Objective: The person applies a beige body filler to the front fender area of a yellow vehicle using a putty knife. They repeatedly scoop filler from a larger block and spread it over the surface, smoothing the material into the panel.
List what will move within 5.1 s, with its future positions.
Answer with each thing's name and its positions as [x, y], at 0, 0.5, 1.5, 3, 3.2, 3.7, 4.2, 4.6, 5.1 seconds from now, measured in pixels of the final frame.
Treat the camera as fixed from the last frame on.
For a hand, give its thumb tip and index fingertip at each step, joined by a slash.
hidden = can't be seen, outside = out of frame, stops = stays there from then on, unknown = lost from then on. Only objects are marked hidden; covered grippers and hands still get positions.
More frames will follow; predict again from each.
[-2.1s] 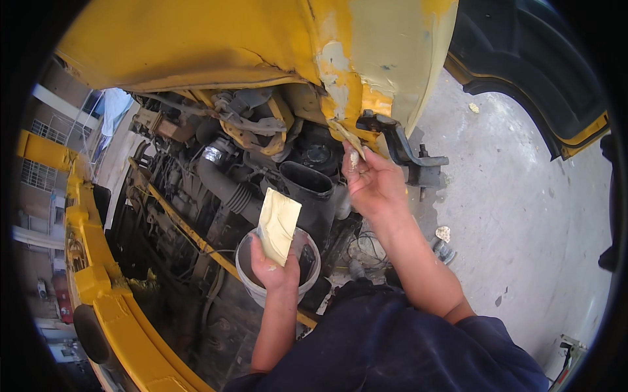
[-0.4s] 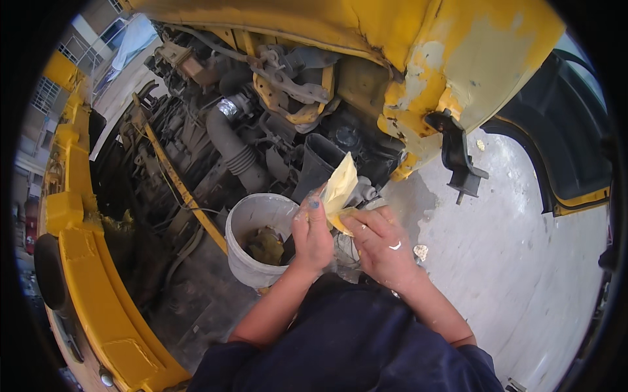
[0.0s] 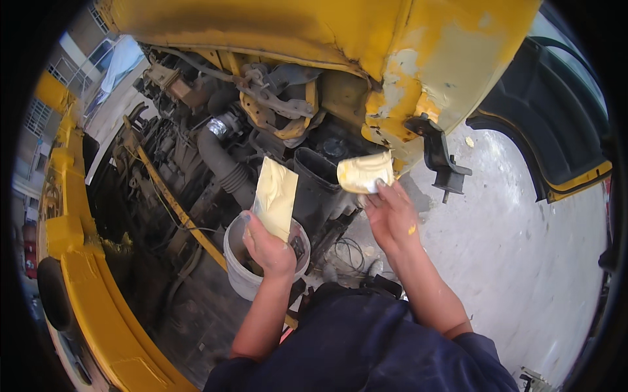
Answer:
wide putty knife loaded with beige filler: [276, 199] [283, 207] [299, 208] [285, 209] stops
small yellow flexible spreader: [365, 172] [362, 136] [426, 174] [377, 138] [357, 164] [367, 136] [359, 148] [368, 125] [364, 134]
left hand: [238, 213]/[275, 199] [245, 220]/[275, 204] [266, 219]/[294, 211] [252, 218]/[281, 209] stops
right hand: [380, 182]/[378, 170] [374, 149]/[366, 142] [433, 186]/[424, 171] [383, 158]/[385, 146] [366, 177]/[368, 167] [385, 144]/[384, 138] [369, 162]/[367, 159] [385, 137]/[381, 132] [375, 150]/[371, 143]

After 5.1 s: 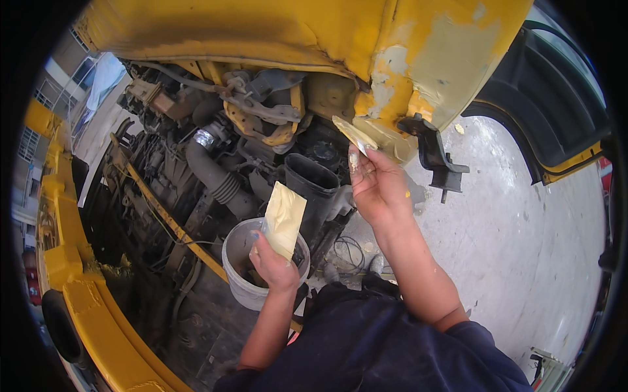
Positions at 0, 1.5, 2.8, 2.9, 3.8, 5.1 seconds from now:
wide putty knife loaded with beige filler: [284, 220] [307, 223] [288, 218] [288, 219] [290, 220] [287, 225]
small yellow flexible spreader: [354, 135] [385, 169] [414, 169] [413, 163] [413, 165] [393, 185]
left hand: [252, 232]/[277, 221] [276, 233]/[302, 225] [258, 228]/[281, 222] [257, 229]/[280, 222] [256, 231]/[281, 227] [255, 233]/[282, 227]
right hand: [367, 151]/[362, 144] [394, 182]/[394, 166] [405, 180]/[401, 159] [403, 176]/[398, 154] [402, 190]/[388, 161] [387, 206]/[377, 187]

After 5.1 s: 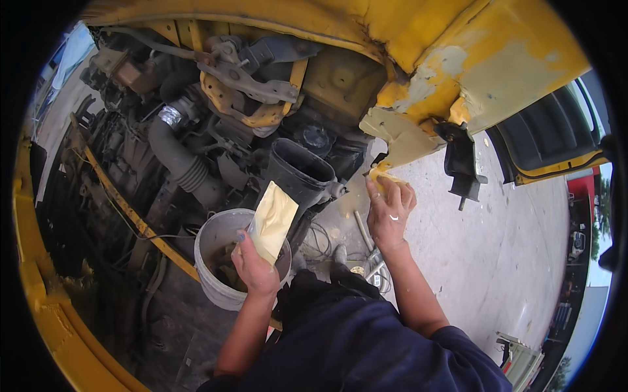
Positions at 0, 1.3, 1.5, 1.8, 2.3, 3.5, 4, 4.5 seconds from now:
wide putty knife loaded with beige filler: [273, 221] [297, 227] [300, 227] [307, 229] [322, 238] [367, 253] [362, 236] [348, 239]
small yellow flexible spreader: [386, 179] [368, 200] [378, 202] [369, 191] [400, 175] [446, 182] [514, 136] [483, 115]
left hand: [236, 233]/[265, 224] [258, 233]/[283, 221] [261, 232]/[285, 220] [271, 235]/[294, 221] [293, 249]/[308, 232] [332, 273]/[350, 237] [317, 250]/[346, 223] [301, 252]/[323, 224]
right hand: [377, 201]/[369, 181] [370, 214]/[369, 198] [386, 202]/[383, 193] [384, 188]/[382, 182] [413, 178]/[405, 167] [450, 193]/[448, 177] [506, 169]/[502, 162] [481, 152]/[471, 134]

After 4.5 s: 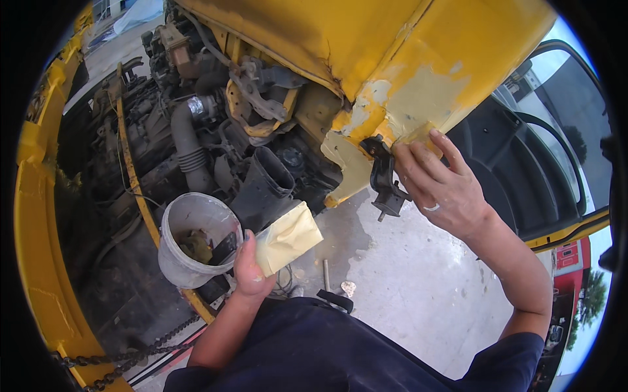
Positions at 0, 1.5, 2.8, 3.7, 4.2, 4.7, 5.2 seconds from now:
wide putty knife loaded with beige filler: [287, 239] [287, 250] [286, 250] [296, 258] [373, 247] [313, 256] [279, 207]
small yellow flexible spreader: [417, 142] [418, 145] [442, 147] [411, 197] [407, 219] [446, 188] [330, 208]
left hand: [245, 232]/[272, 219] [244, 244]/[278, 234] [244, 244]/[276, 236] [255, 237]/[299, 231] [342, 218]/[374, 213] [261, 239]/[303, 235] [227, 213]/[267, 199]
right hand: [414, 176]/[403, 157] [420, 189]/[412, 168] [440, 184]/[421, 165] [404, 221]/[395, 209] [401, 233]/[411, 217] [452, 204]/[454, 186] [347, 226]/[332, 204]

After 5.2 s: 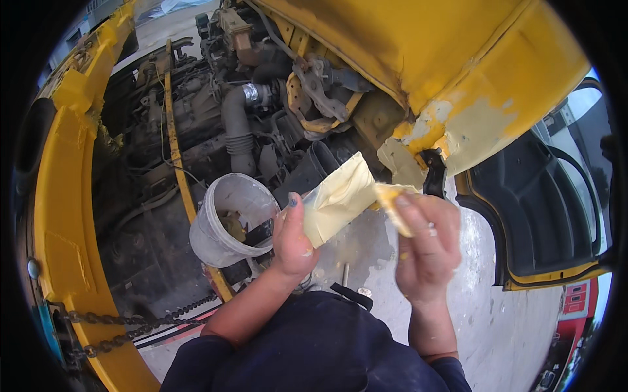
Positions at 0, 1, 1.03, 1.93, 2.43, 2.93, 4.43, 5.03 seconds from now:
wide putty knife loaded with beige filler: [339, 199] [308, 201] [306, 202] [289, 202] [291, 201] [292, 199] [258, 186] [261, 189]
small yellow flexible spreader: [395, 204] [460, 104] [459, 103] [436, 112] [440, 114] [374, 167] [376, 136] [373, 138]
left hand: [289, 195]/[327, 190] [270, 201]/[296, 193] [269, 201]/[294, 193] [253, 203]/[281, 195] [256, 202]/[281, 193] [258, 196]/[281, 188] [227, 179]/[252, 175] [229, 181]/[256, 178]
right hand: [405, 222]/[400, 200] [465, 138]/[441, 115] [464, 138]/[440, 115] [448, 146]/[426, 128] [462, 147]/[444, 135] [383, 194]/[365, 167] [382, 146]/[377, 138] [381, 154]/[376, 143]

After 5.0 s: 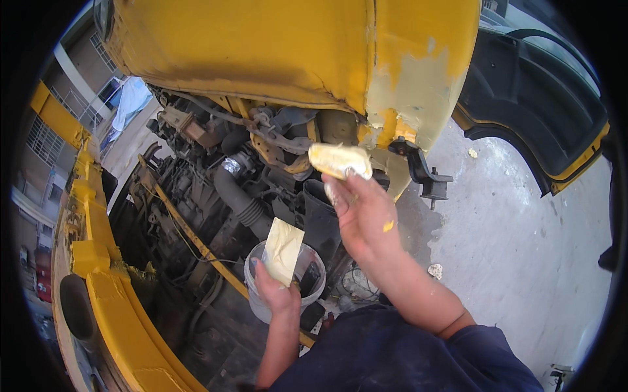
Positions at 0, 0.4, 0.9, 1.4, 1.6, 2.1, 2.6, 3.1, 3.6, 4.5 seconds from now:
wide putty knife loaded with beige filler: [283, 251] [285, 249] [286, 249] [288, 249] [291, 248] [285, 248] [296, 243] [305, 244] [308, 251] [304, 259]
small yellow flexible spreader: [339, 161] [361, 162] [362, 132] [351, 151] [355, 135] [365, 97] [473, 55] [392, 88] [381, 85] [342, 109]
left hand: [252, 261]/[274, 244] [255, 257]/[277, 242] [256, 257]/[278, 243] [257, 256]/[279, 242] [260, 256]/[281, 242] [256, 256]/[276, 241] [269, 254]/[288, 241] [278, 255]/[296, 242] [284, 263]/[298, 248] [280, 275]/[293, 258]
right hand: [354, 172]/[346, 162] [362, 172]/[359, 164] [363, 143]/[361, 136] [358, 163]/[351, 155] [364, 144]/[357, 138] [380, 103]/[372, 98] [506, 74]/[480, 44] [420, 107]/[376, 95] [421, 116]/[400, 113] [388, 129]/[387, 129]

